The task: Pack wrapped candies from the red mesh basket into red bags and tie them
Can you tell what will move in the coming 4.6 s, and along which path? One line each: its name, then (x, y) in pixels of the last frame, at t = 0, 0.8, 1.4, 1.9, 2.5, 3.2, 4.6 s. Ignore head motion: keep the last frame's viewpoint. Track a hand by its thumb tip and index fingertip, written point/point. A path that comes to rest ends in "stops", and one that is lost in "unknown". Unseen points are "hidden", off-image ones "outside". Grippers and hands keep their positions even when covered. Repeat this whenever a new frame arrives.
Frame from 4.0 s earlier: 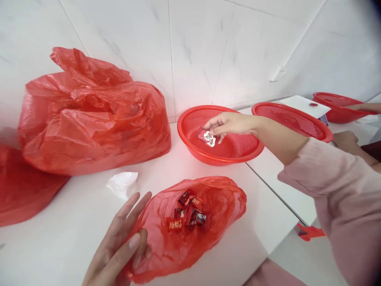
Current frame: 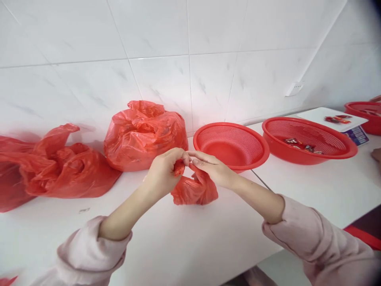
small red plastic bag: (195, 189) (197, 203) (201, 207) (201, 216) (202, 214) (199, 226) (180, 234)
left hand: (178, 171)/(187, 170) (176, 201)/(186, 200) (188, 207)/(194, 199) (196, 206)/(200, 199) (166, 228)/(165, 247) (195, 199)/(196, 214) (179, 207)/(184, 206)
right hand: (192, 160)/(181, 160) (215, 176)/(212, 182) (208, 185)/(207, 190) (203, 191)/(203, 196) (222, 178)/(229, 189) (188, 186)/(183, 182) (188, 209)/(187, 213)

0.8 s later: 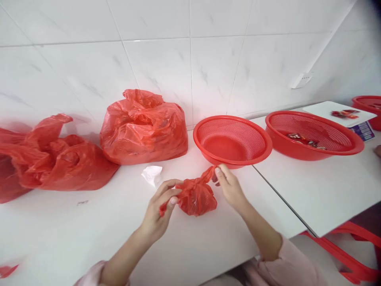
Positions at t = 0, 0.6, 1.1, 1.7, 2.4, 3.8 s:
small red plastic bag: (196, 198) (199, 201) (200, 209) (201, 207) (197, 221) (178, 228)
left hand: (174, 196)/(184, 194) (187, 200)/(193, 192) (195, 199)/(199, 193) (165, 221)/(163, 239) (194, 193)/(195, 208) (178, 201)/(182, 200)
right hand: (216, 170)/(212, 177) (208, 179)/(206, 184) (203, 185)/(202, 190) (222, 173)/(229, 183) (187, 180)/(182, 176) (186, 203)/(186, 207)

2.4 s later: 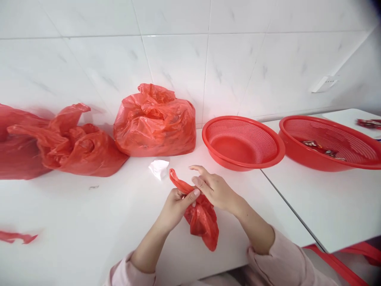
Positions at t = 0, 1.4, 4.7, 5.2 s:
small red plastic bag: (201, 218) (182, 222) hidden hidden
red mesh basket: (329, 144) (329, 144) (329, 144) (315, 163)
left hand: (200, 190)/(200, 205) (183, 196)/(187, 196) (200, 204)/(199, 192) (222, 141)/(215, 135)
right hand: (194, 177)/(189, 172) (191, 199)/(191, 203) (331, 161)/(347, 156) unknown

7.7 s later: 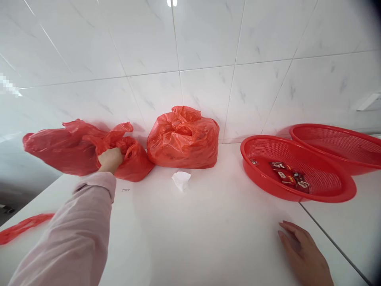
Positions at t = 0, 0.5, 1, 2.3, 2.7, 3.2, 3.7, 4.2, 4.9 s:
small red plastic bag: hidden (98, 129) (166, 182) (229, 202) (233, 219) (238, 225) (232, 218) (218, 238) (238, 219)
crumpled red plastic bag: hidden (112, 145) (141, 169) (144, 183) stops
small red plastic bag with loop handles: hidden hidden (84, 190) (96, 200) (96, 200) (96, 200) (96, 200) (96, 200) hidden
left hand: (123, 145)/(119, 144) (66, 128)/(73, 127) (136, 175)/(141, 177) (213, 209)/(207, 189) (200, 219)/(205, 221) (235, 226)/(227, 228) (225, 210)/(222, 224) (199, 201)/(195, 204) (201, 217)/(208, 212)
right hand: (282, 233)/(281, 225) (280, 232)/(279, 224) (187, 201)/(186, 187) (242, 199)/(238, 214) (276, 204)/(272, 208) (233, 226)/(229, 213) (234, 230)/(230, 207) (295, 214)/(295, 215) (283, 243)/(263, 210)

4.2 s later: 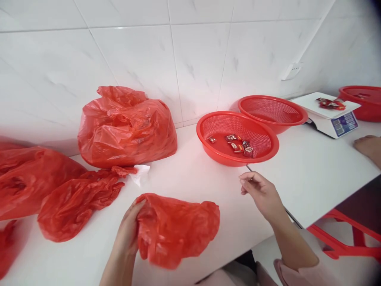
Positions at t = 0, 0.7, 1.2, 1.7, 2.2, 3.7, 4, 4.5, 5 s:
red mesh basket: (237, 138) (237, 138) (237, 138) (237, 138) (233, 142) (230, 149) stops
small red plastic bag: (177, 229) (195, 202) (201, 202) (215, 214) (208, 200) (207, 209) stops
red candy with white label: hidden (236, 146) (236, 146) (236, 146) (221, 161) (207, 201) stops
small red and silver wrapped candy: (212, 140) (212, 140) (212, 140) (212, 140) (212, 140) (212, 140) (212, 140) (211, 146) (202, 198)
left hand: (152, 200)/(150, 205) (157, 216)/(165, 208) (164, 208)/(172, 197) (176, 205)/(183, 188) (174, 196)/(176, 185) (175, 197)/(179, 190) (174, 197)/(179, 191) (173, 198)/(179, 191) (175, 196)/(178, 186)
right hand: (237, 183)/(238, 182) (232, 207)/(217, 185) (228, 210)/(239, 218) (240, 146)/(235, 140) (225, 164)/(220, 166) (213, 153)/(202, 151) (211, 147)/(208, 142) (212, 152)/(209, 151) (207, 185)/(196, 181)

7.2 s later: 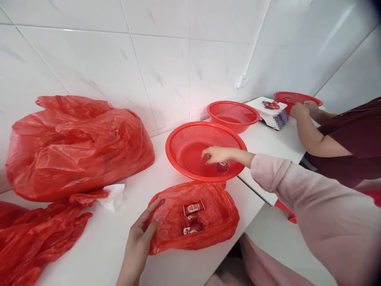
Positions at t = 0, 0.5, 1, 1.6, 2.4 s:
red and gold wrapped candy: (207, 157) (187, 217) stops
dark red wrapped candy: hidden hidden (222, 163) (187, 200) (187, 200)
dark red wrapped candy: (223, 166) hidden hidden hidden (199, 212)
right hand: (208, 163)/(203, 161) (202, 158)/(194, 157) (225, 167)/(222, 164) (207, 149)/(205, 149) (198, 189)/(193, 192)

